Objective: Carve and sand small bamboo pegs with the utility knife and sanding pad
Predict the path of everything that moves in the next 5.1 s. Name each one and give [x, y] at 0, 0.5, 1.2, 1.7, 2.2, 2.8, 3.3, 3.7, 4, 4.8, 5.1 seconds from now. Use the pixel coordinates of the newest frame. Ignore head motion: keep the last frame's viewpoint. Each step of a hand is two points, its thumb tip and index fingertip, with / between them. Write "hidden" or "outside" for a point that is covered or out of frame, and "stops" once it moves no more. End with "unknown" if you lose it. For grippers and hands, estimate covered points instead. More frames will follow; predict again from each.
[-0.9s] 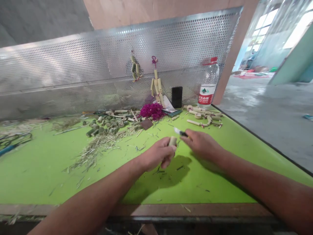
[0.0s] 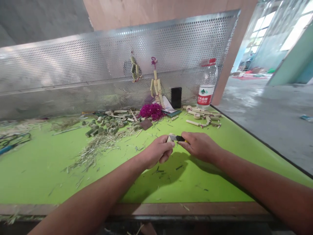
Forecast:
yellow and black utility knife: [180, 138] [177, 139] [177, 140] [193, 126] [176, 140] [178, 140] [178, 142] [180, 138] [200, 120] [180, 137] [181, 136]
right hand: [179, 141]/[185, 142] [174, 144]/[181, 146] [177, 145]/[183, 146] [190, 128]/[194, 132] [175, 146]/[181, 146] [176, 144]/[183, 145] [176, 145]/[183, 147] [179, 141]/[185, 142] [194, 123]/[199, 128] [178, 140]/[185, 141] [185, 133]/[189, 136]

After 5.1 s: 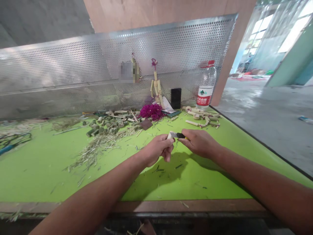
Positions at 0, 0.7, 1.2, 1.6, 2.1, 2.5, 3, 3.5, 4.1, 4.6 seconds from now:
yellow and black utility knife: [180, 136] [170, 137] [175, 135] [177, 133] [176, 133] [172, 137] [182, 124] [186, 121] [175, 137] [175, 133]
short hollow bamboo peg: [170, 137] [162, 136] [166, 137] [167, 137] [164, 134] [165, 137] [169, 140] [166, 137] stops
left hand: [175, 142]/[174, 147] [170, 140]/[167, 142] [171, 140]/[169, 142] [172, 144]/[169, 146] [170, 139]/[166, 141] [171, 141]/[167, 144] [175, 149]/[172, 148] [172, 142]/[173, 141] [172, 140]/[171, 141] [173, 140]/[169, 144]
right hand: [184, 133]/[188, 136] [169, 142]/[174, 142] [174, 138]/[180, 139] [180, 132]/[185, 134] [173, 137]/[179, 139] [171, 141]/[176, 142] [184, 126]/[188, 133] [182, 125]/[189, 130] [173, 141]/[179, 142] [173, 139]/[178, 138]

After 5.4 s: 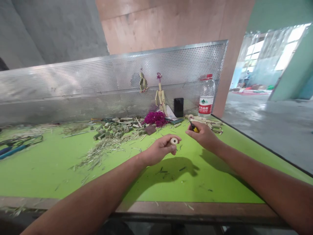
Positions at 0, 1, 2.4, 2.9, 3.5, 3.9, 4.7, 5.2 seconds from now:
yellow and black utility knife: [193, 127] [182, 131] [178, 139] [177, 138] [191, 154] [177, 139] stops
short hollow bamboo peg: [174, 141] [166, 136] stops
left hand: [178, 146]/[179, 142] [168, 139]/[167, 137] stops
right hand: [186, 131]/[190, 132] [182, 134]/[182, 139] [178, 142]/[184, 149] [183, 141]/[185, 146] [176, 143]/[182, 151] [182, 142]/[185, 147] [179, 140]/[184, 147] [179, 142]/[185, 149]

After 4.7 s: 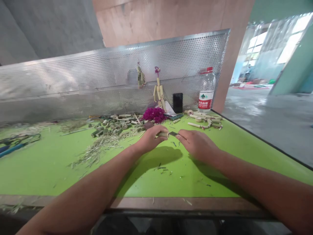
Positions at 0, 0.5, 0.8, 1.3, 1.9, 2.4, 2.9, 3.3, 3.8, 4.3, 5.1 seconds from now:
yellow and black utility knife: [176, 135] [176, 136] [191, 152] [194, 154] [177, 133] [177, 136] [177, 137] [193, 155] [195, 148] [195, 135] [198, 128]
short hollow bamboo peg: [164, 134] [165, 134] [166, 133] [166, 132] [164, 134] [166, 136] [166, 134] [166, 133] [162, 130] [162, 126] [166, 118]
left hand: [167, 137]/[167, 134] [167, 135]/[167, 133] [169, 136]/[168, 135] [169, 135]/[167, 137] [168, 136]/[167, 133] [167, 135]/[170, 136] [169, 136]/[171, 133] [169, 136]/[171, 133] [163, 132]/[166, 124] [164, 131]/[164, 127] [164, 117]/[160, 120]
right hand: [177, 136]/[183, 143] [177, 138]/[184, 144] [175, 140]/[181, 146] [175, 138]/[177, 145] [178, 136]/[184, 142] [178, 138]/[185, 144] [176, 139]/[184, 147] [174, 139]/[179, 147] [179, 133]/[184, 140] [184, 124]/[189, 130] [190, 124]/[194, 124]

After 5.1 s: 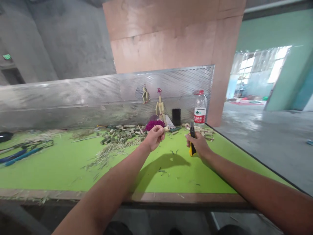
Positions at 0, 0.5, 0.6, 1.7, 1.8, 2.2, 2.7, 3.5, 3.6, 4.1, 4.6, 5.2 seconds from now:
yellow and black utility knife: [192, 138] [178, 141] [178, 142] [177, 140] [177, 140] [177, 142] [175, 144] [178, 140] [177, 141] [178, 142] [176, 144] [186, 158]
short hollow bamboo peg: [166, 129] [169, 143] [168, 143] [166, 141] [166, 141] [166, 139] [167, 140] [163, 139] [163, 139] [165, 140] [166, 140] [166, 138]
left hand: [165, 129]/[161, 131] [172, 148]/[173, 148] [171, 145]/[171, 145] [167, 141]/[170, 141] [168, 141]/[169, 141] [167, 139]/[168, 140] [168, 141]/[169, 139] [165, 141]/[165, 139] [166, 141]/[166, 139] [168, 142]/[169, 140] stops
right hand: [185, 135]/[189, 135] [169, 142]/[171, 140] [171, 141]/[172, 140] [179, 142]/[179, 142] [179, 142]/[179, 141] [178, 143]/[179, 143] [176, 144]/[181, 152] [177, 141]/[182, 147] [177, 142]/[181, 147] [178, 143]/[179, 144] [177, 146]/[180, 150] [174, 144]/[175, 151]

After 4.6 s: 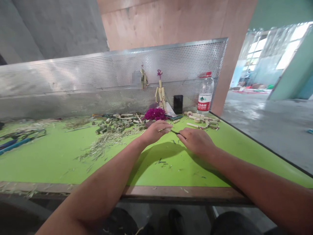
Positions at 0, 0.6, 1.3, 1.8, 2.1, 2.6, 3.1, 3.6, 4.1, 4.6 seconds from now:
yellow and black utility knife: [178, 133] [190, 149] [181, 130] [182, 131] [182, 131] [179, 134] [180, 133] [189, 147] [182, 133] [180, 134]
left hand: [169, 131]/[173, 127] [170, 129]/[173, 129] [165, 129]/[167, 126] [167, 129]/[170, 127] [170, 130]/[171, 129] [169, 131]/[170, 130] [168, 131]/[170, 128] [169, 132]/[169, 130] [167, 130]/[168, 126] [168, 132]/[169, 129]

